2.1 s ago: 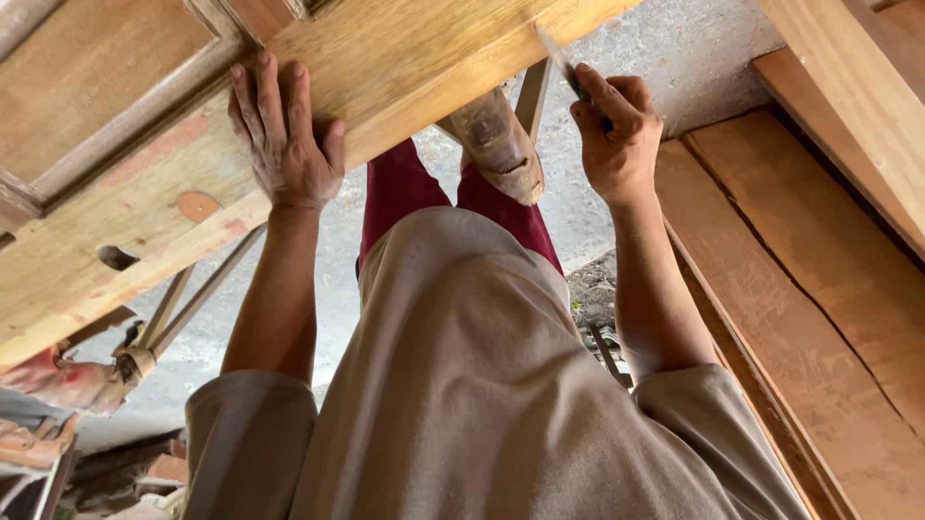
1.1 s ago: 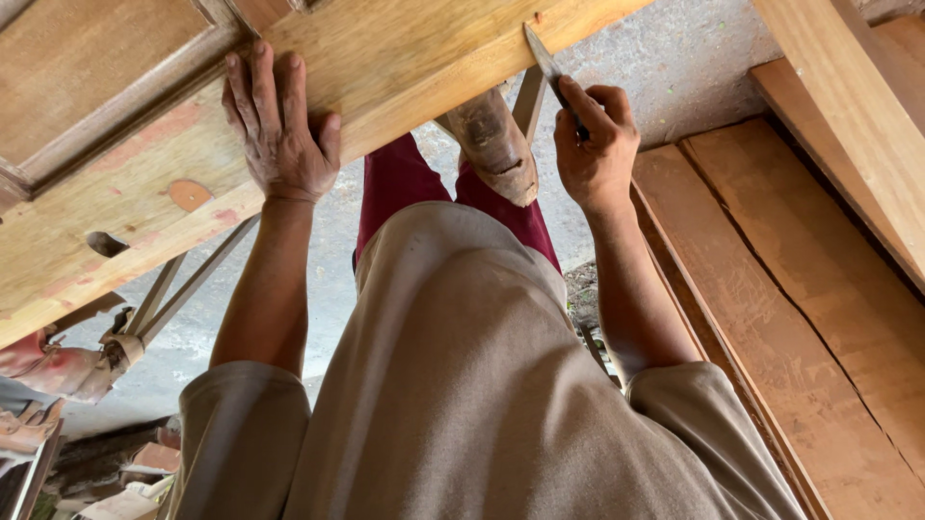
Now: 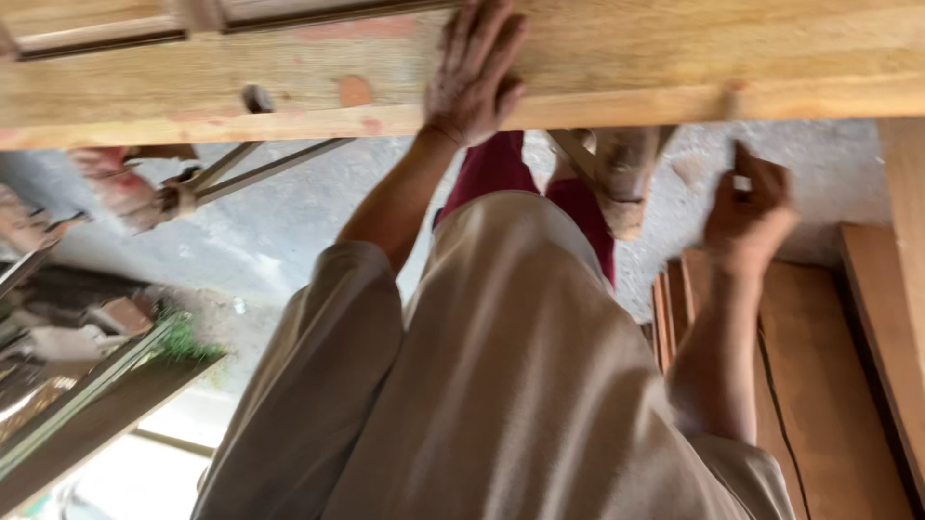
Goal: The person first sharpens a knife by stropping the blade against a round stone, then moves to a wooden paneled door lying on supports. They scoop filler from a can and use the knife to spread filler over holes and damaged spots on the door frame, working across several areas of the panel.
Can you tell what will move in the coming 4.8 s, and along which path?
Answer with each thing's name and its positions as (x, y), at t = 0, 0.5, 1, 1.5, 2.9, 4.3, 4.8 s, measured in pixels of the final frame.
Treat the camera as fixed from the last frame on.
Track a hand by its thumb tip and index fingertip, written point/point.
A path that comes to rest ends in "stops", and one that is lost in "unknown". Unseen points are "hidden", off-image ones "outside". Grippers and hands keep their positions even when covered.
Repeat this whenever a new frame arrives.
black-handled knife: (737, 140) (717, 138) (708, 133) (792, 150) (849, 134) (819, 131) (824, 132)
right hand: (730, 172)/(734, 144) (715, 173)/(725, 145) (715, 167)/(726, 139) (782, 173)/(790, 150) (824, 162)/(851, 138) (793, 166)/(818, 140) (797, 165)/(819, 140)

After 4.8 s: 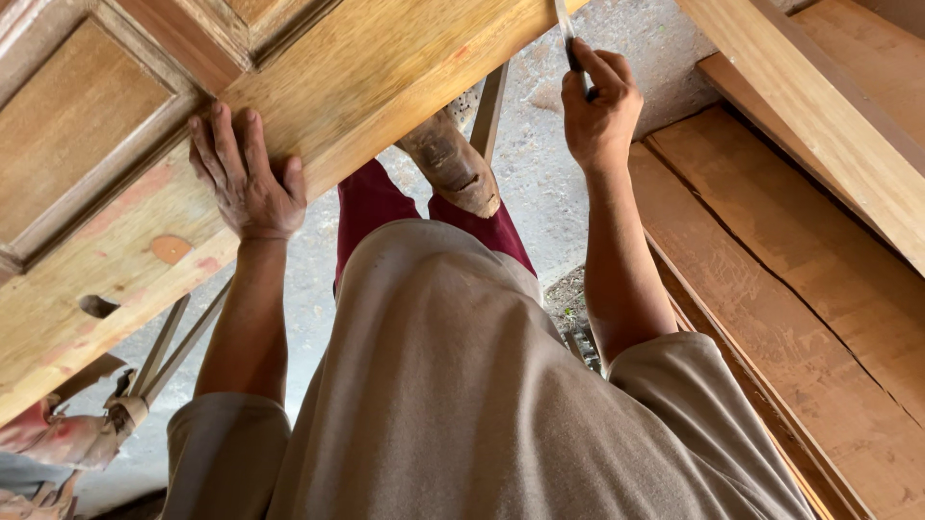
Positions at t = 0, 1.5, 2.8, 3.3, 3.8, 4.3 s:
black-handled knife: (569, 38) (543, 60) (478, 202) (438, 251) (430, 245) (548, 176)
left hand: (293, 154)/(249, 108) (294, 145)/(253, 101) (342, 269)/(337, 260) (366, 354)/(367, 352) (359, 332)/(358, 327) (383, 333)/(378, 328)
right hand: (571, 74)/(571, 45) (557, 86)/(551, 59) (489, 216)/(483, 197) (443, 253)/(431, 235) (445, 255)/(433, 237) (560, 193)/(556, 167)

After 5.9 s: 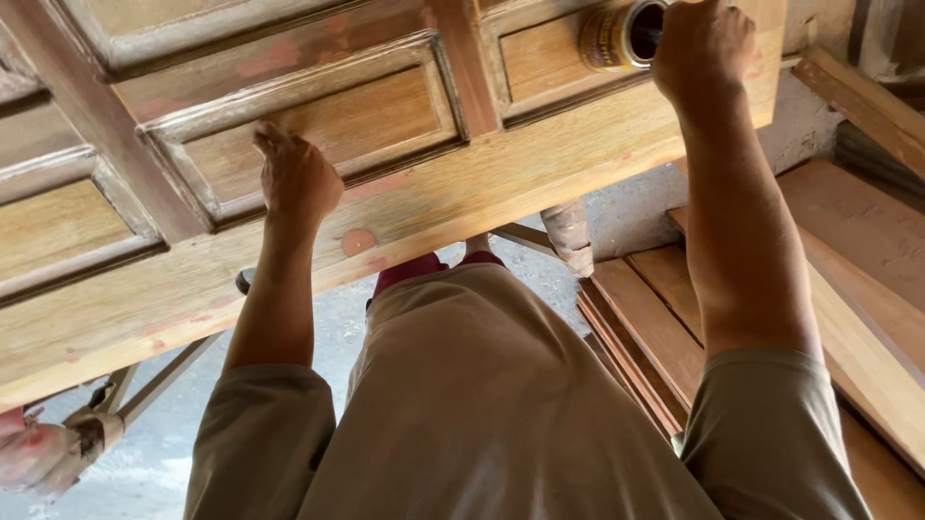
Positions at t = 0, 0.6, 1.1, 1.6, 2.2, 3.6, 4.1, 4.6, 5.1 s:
black-handled knife: (655, 35) (749, 97) (566, 212) (502, 246) (418, 269) (369, 284) (393, 269) (424, 280) (504, 263)
left hand: (319, 162)/(284, 132) (333, 168)/(302, 130) (218, 233)/(196, 221) (270, 345)/(248, 327) (123, 208)/(68, 165) (114, 141)/(25, 116) (108, 144)/(17, 120) (110, 137)/(17, 110) (99, 123)/(1, 71)
right hand: (682, 44)/(685, 39) (746, 124)/(737, 121) (578, 223)/(572, 214) (515, 261)/(508, 248) (433, 290)/(429, 276) (377, 297)/(375, 285) (398, 283)/(399, 272) (428, 291)/(430, 281) (517, 263)/(515, 258)

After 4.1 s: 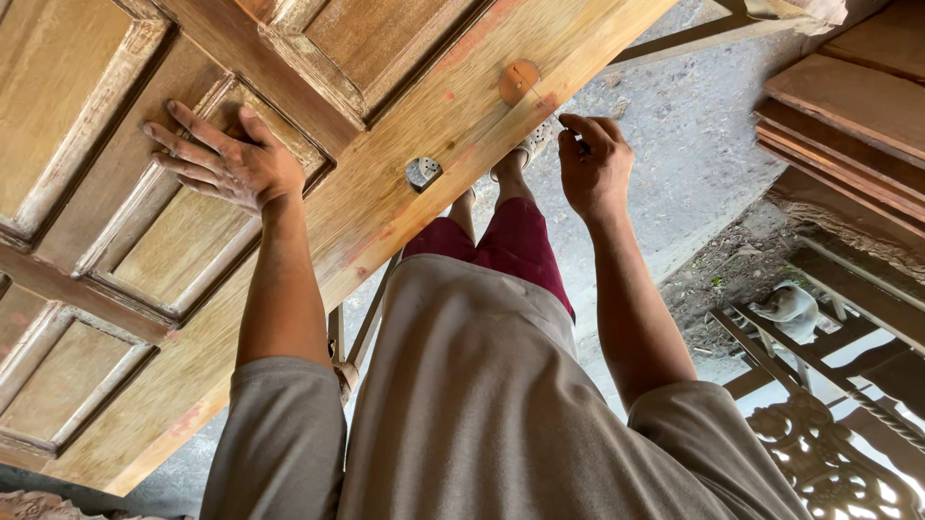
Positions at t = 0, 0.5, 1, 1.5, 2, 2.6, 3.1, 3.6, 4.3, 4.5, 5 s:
black-handled knife: (556, 118) (601, 113) (708, 45) outside outside outside outside outside outside outside (819, 2)
left hand: (240, 102)/(168, 107) (239, 90)/(163, 93) (223, 46)/(128, 27) outside outside outside outside outside outside outside outside
right hand: (567, 134)/(565, 119) (611, 126)/(610, 112) (730, 35)/(724, 29) outside outside outside outside outside outside outside (839, 12)/(831, 5)

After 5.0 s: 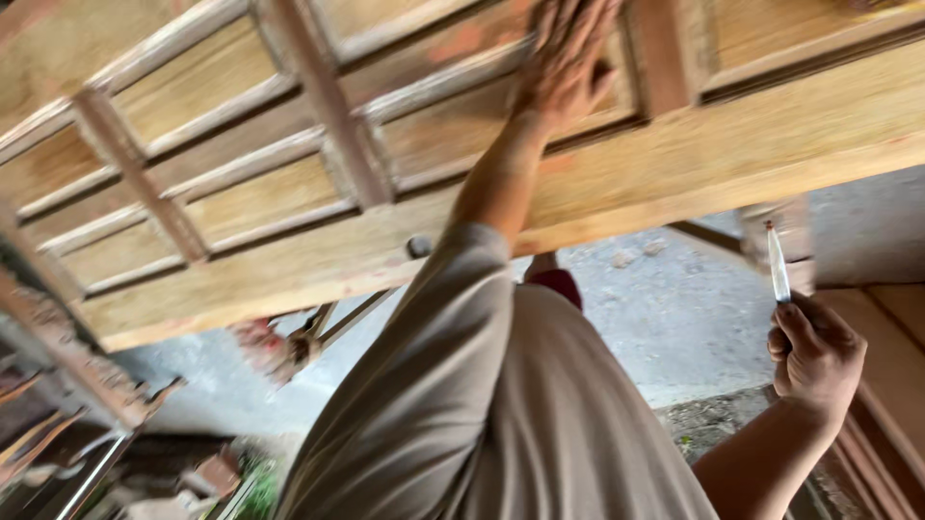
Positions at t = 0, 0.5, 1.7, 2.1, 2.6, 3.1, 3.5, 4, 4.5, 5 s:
black-handled knife: (782, 293) (632, 328) (534, 274) (533, 258) (530, 259) (529, 259) (528, 256) (536, 257) (542, 260) (544, 253)
left hand: (632, 56)/outside (504, 136)/(490, 74) (346, 157)/(311, 112) stops
right hand: (793, 310)/(790, 301) (625, 343)/(626, 340) (534, 287)/(539, 276) (531, 276)/(537, 261) (527, 277)/(535, 263) (525, 280)/(535, 264) (526, 275)/(534, 256) (531, 274)/(538, 256) stops

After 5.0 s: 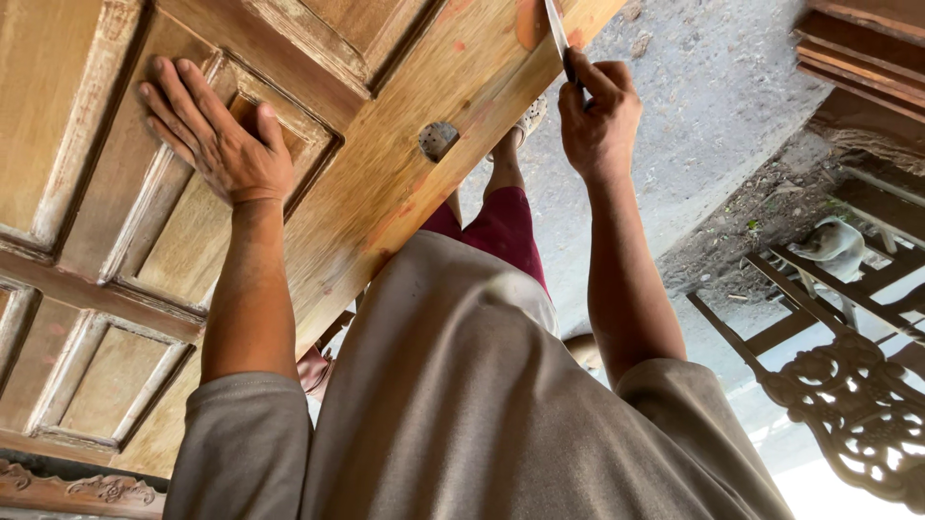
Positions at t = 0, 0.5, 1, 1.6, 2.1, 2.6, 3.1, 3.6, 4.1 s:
black-handled knife: (565, 55) (559, 55) (541, 77) (564, 57) (546, 67) (550, 82) (548, 83) (550, 81) (538, 88)
right hand: (569, 87)/(567, 55) (567, 86)/(563, 55) (562, 91)/(555, 61) (570, 89)/(567, 60) (565, 89)/(560, 60) (572, 96)/(566, 71) (566, 102)/(558, 79) (559, 106)/(555, 78) (549, 109)/(544, 82)

